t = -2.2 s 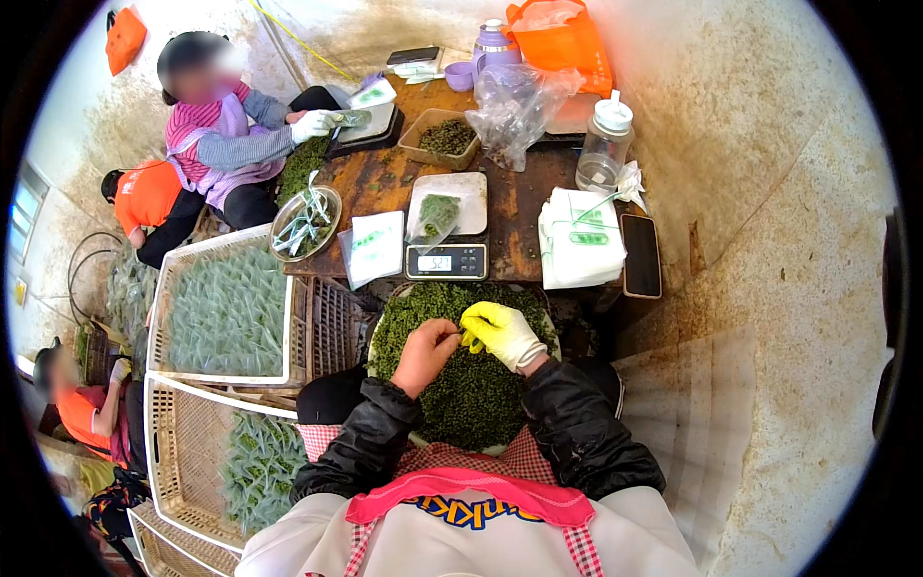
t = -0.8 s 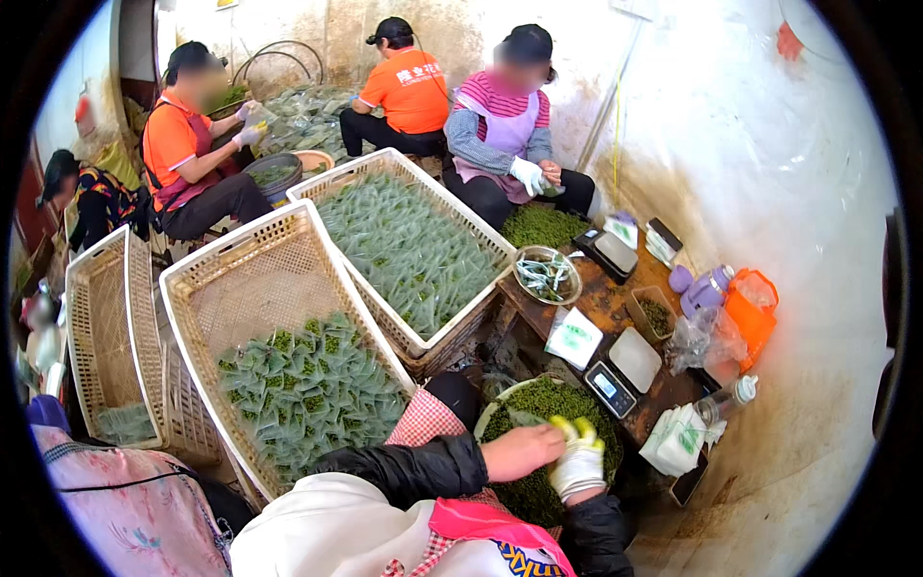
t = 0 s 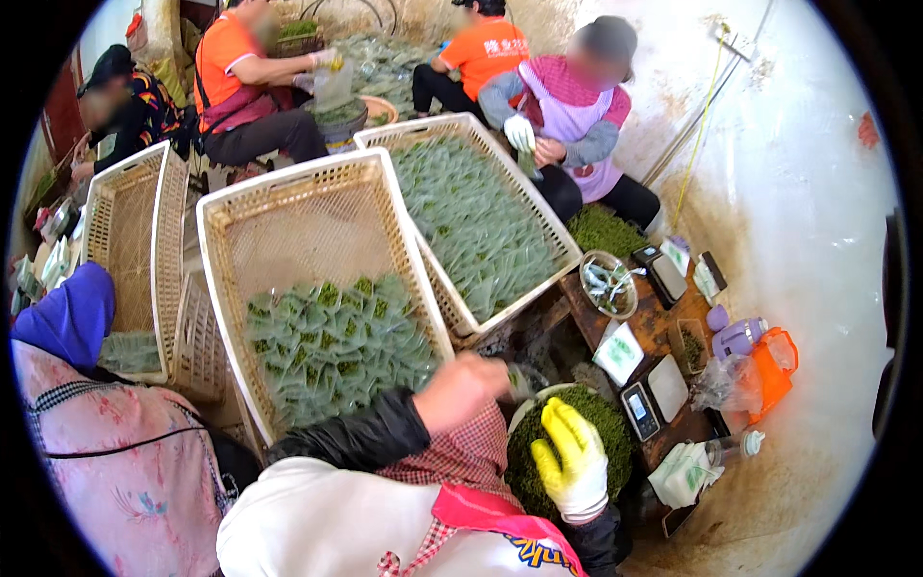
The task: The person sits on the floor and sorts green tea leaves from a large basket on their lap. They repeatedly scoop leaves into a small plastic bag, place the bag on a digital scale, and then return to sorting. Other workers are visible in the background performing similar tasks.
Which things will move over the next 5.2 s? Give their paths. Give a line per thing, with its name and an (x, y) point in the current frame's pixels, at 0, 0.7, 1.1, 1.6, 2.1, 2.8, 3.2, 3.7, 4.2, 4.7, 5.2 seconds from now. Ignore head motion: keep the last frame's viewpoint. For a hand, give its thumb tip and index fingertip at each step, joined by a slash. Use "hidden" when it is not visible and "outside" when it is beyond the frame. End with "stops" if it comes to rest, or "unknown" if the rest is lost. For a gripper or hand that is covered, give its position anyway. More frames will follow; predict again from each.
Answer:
small clear plastic bag: hidden hidden (613, 332) (609, 331) (644, 392) (578, 420) (580, 453) (590, 471) stops
handful of green leaves: hidden hidden hidden hidden hidden hidden hidden (612, 492) (645, 474) (647, 465) (636, 456)
left hand: (492, 392)/(492, 389) (355, 279)/(352, 282) (603, 374)/(600, 365) (600, 360)/(597, 358) (619, 414)/(620, 411) (583, 450)/(590, 448) (577, 443)/(579, 443) (590, 456)/(588, 457) (595, 459)/(593, 458) (581, 452)/(587, 449) (581, 456)/(592, 446)
right hand: (541, 446)/(547, 415) (543, 473)/(544, 458) (550, 486)/(553, 472) (547, 487)/(549, 476) (604, 460)/(619, 444) (556, 495)/(577, 465) (551, 485)/(552, 464) (619, 482)/(625, 472) (652, 465)/(659, 453) (662, 468)/(662, 444) (646, 465)/(653, 427)

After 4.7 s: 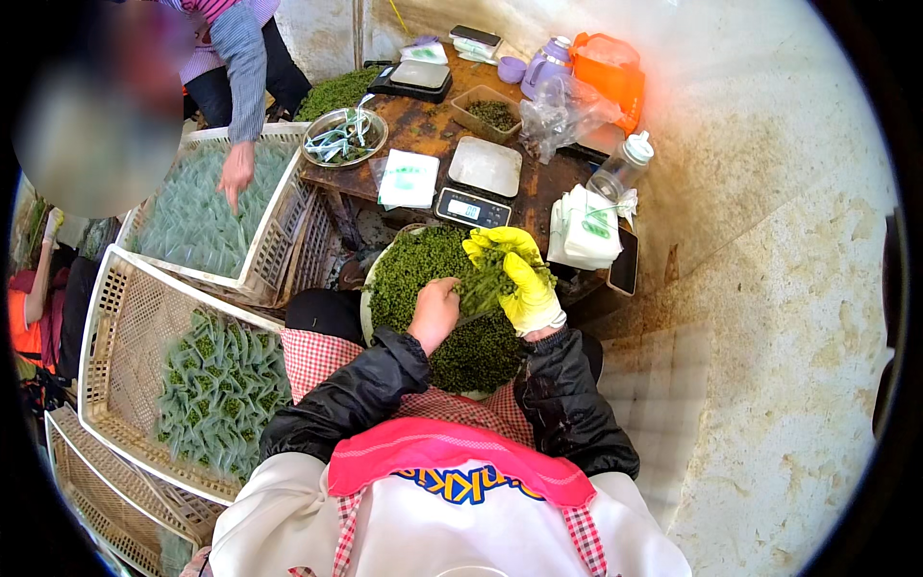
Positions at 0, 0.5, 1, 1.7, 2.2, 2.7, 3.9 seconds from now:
small clear plastic bag: (475, 303) (472, 308) (463, 307) (469, 308) (458, 301) (452, 309) (459, 310)
right hand: (512, 260)/(495, 234) (486, 273)/(477, 222) (441, 301)/(449, 240) (475, 311)/(465, 275) (493, 324)/(467, 298) (467, 338)/(468, 324) (479, 330)/(458, 305)

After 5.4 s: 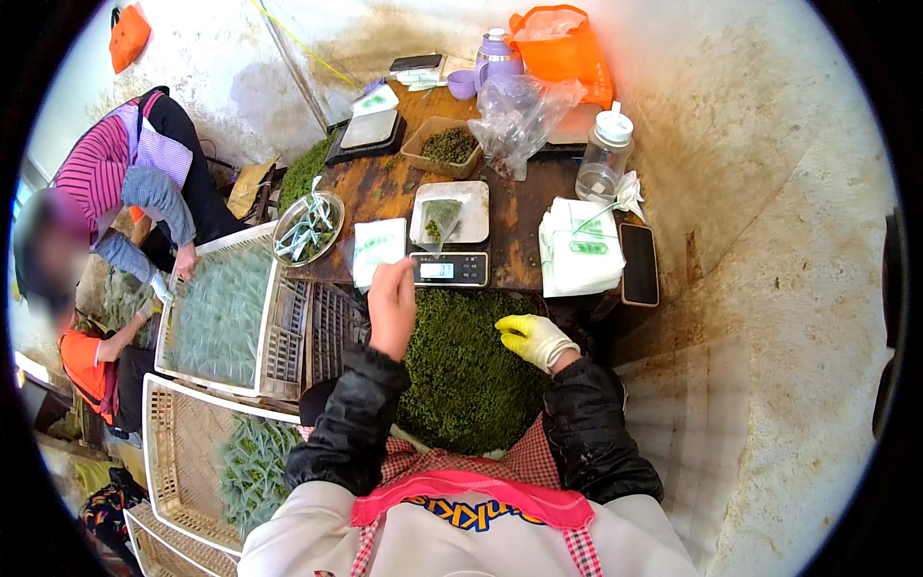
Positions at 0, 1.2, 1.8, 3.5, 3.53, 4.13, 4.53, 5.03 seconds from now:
left hand: (412, 272)/(413, 262) (438, 243)/(432, 240) (432, 252)/(429, 253) (431, 252)/(433, 238) (431, 254)/(435, 239) (475, 337)/(477, 322) (468, 336)/(469, 326) (443, 316)/(449, 293)
right hand: (502, 340)/(498, 326) (497, 350)/(494, 336) (497, 352)/(493, 338) (476, 329)/(485, 324) (476, 329)/(483, 323) (479, 321)/(474, 339) (481, 323)/(470, 333) (480, 339)/(478, 323)

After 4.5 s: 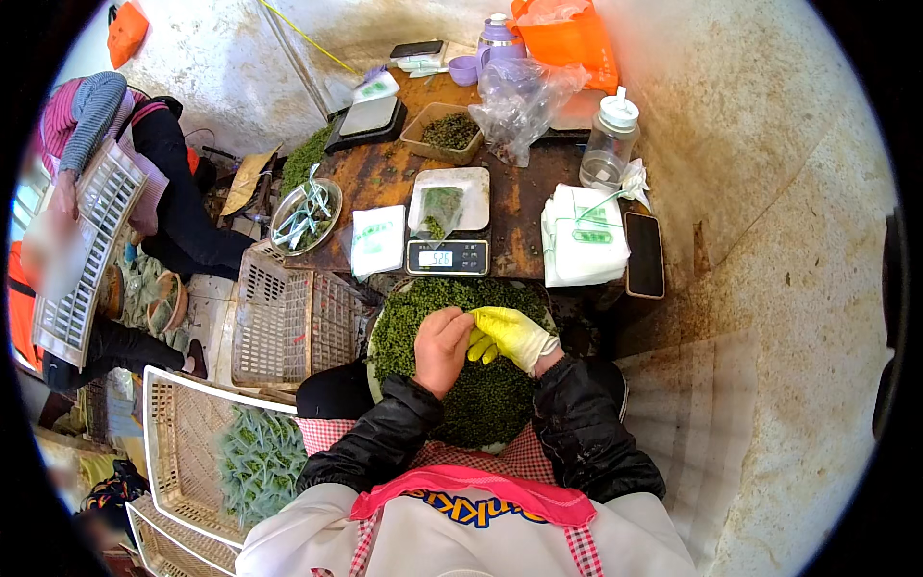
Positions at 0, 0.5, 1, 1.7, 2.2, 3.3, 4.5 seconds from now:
small clear plastic bag: (440, 211) (440, 211) (462, 314) (424, 425) (359, 448) hidden hidden
small clear plastic bag: hidden hidden hidden hidden hidden (340, 243) (341, 343)
left hand: (468, 326)/(469, 316) (442, 305)/(449, 281) (456, 339)/(456, 329) (428, 436)/(431, 426) (367, 443)/(365, 438) (368, 278)/(358, 278) (375, 355)/(379, 348)
right hand: (481, 312)/(471, 323) (481, 329)/(479, 312) (487, 340)/(468, 312) (453, 436)/(430, 411) (397, 436)/(371, 420) (434, 433)/(419, 419) (436, 373)/(425, 339)

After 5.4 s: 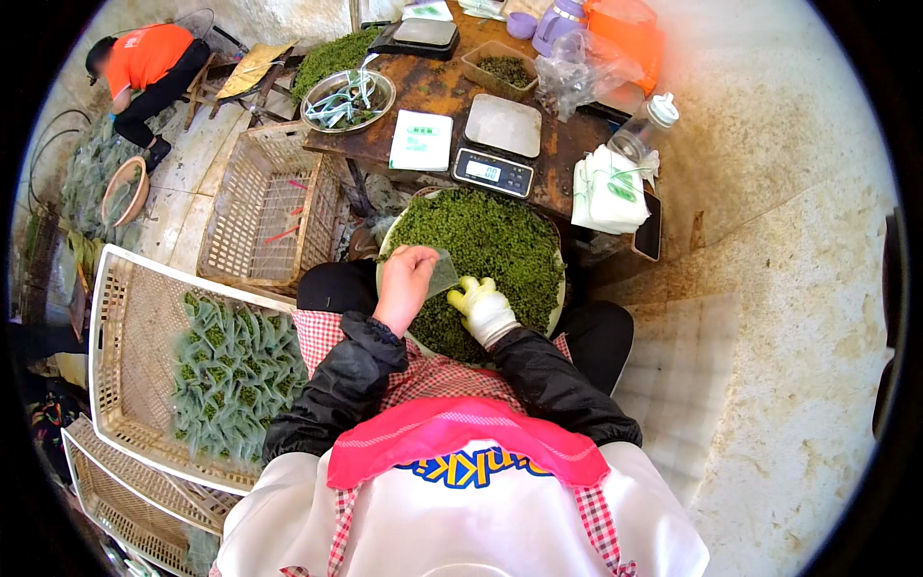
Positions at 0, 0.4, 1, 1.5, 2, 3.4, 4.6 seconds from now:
small clear plastic bag: (438, 271) (470, 285) (484, 284) (475, 277) (468, 270) (467, 284) (488, 133)
handful of green leaves: hidden (527, 261) (505, 255) hidden hidden hidden hidden
left hand: (430, 260)/(433, 257) (462, 269)/(463, 268) (467, 267)/(474, 259) (464, 266)/(477, 262) (485, 287)/(493, 274) (455, 269)/(467, 268) (488, 133)/(495, 130)
right hand: (470, 316)/(455, 292) (518, 260)/(520, 238) (520, 251)/(508, 219) (488, 299)/(481, 282) (496, 279)/(488, 242) (473, 283)/(463, 261) (523, 256)/(514, 247)

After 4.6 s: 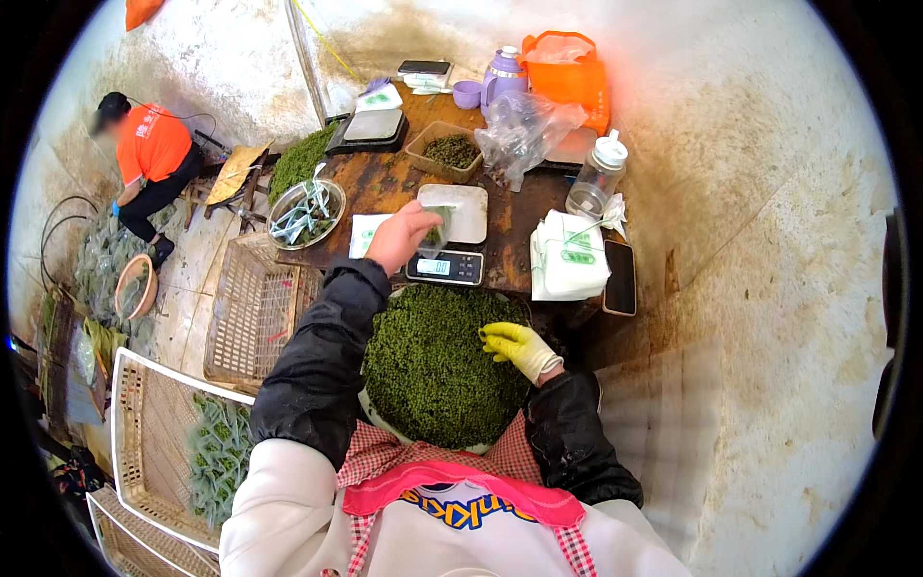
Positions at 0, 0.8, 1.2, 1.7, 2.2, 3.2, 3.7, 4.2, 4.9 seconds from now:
small clear plastic bag: (434, 228) (438, 225) (438, 225) (438, 225) (438, 225) (434, 229) (426, 313) (303, 346) hidden
left hand: (432, 229)/(438, 224) (429, 306)/(427, 301) (437, 303)/(432, 299) (435, 298)/(437, 300) (416, 283)/(413, 281) (417, 261)/(425, 249) (411, 338)/(418, 327) (290, 369)/(290, 365) (206, 396)/(208, 399)
right hand: (490, 340)/(483, 331) (480, 356)/(476, 344) (479, 356)/(475, 344) (476, 357)/(474, 347) (478, 357)/(474, 345) (476, 330)/(464, 308) (448, 331)/(429, 315) (352, 372)/(326, 346) (417, 415)/(406, 405)

